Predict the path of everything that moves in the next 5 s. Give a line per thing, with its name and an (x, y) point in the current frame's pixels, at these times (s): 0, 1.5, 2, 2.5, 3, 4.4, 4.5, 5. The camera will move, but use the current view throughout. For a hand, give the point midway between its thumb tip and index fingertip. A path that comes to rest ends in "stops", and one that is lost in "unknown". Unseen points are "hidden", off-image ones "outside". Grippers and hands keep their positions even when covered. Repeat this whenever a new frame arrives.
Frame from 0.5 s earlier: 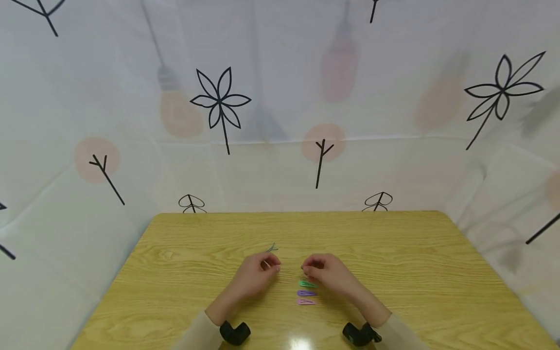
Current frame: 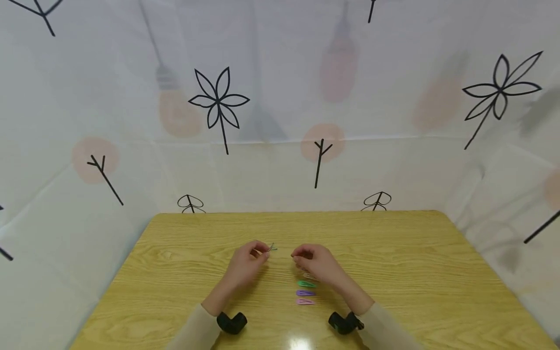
light blue snap hair clip: (271, 249) hidden (267, 253) (270, 254) (273, 254) (281, 252) stops
right hand: (300, 259) (281, 250) (278, 253) (278, 254) (281, 251) (292, 254) stops

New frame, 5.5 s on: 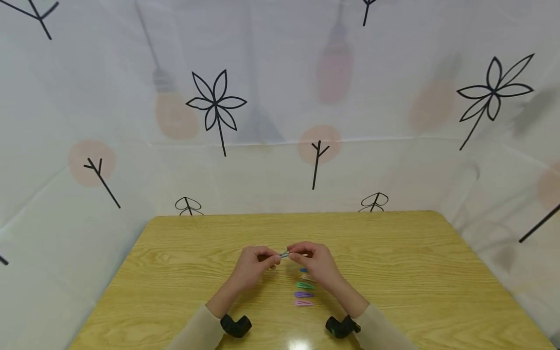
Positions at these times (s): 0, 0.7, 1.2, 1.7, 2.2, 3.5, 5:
light blue snap hair clip: (284, 255) (287, 259) (288, 263) (288, 264) (290, 266) (291, 272) (301, 310)
left hand: (287, 260) (291, 264) (291, 266) (291, 268) (293, 269) (294, 272) (303, 308)
right hand: (296, 256) (303, 258) (304, 263) (302, 265) (303, 265) (305, 275) (316, 311)

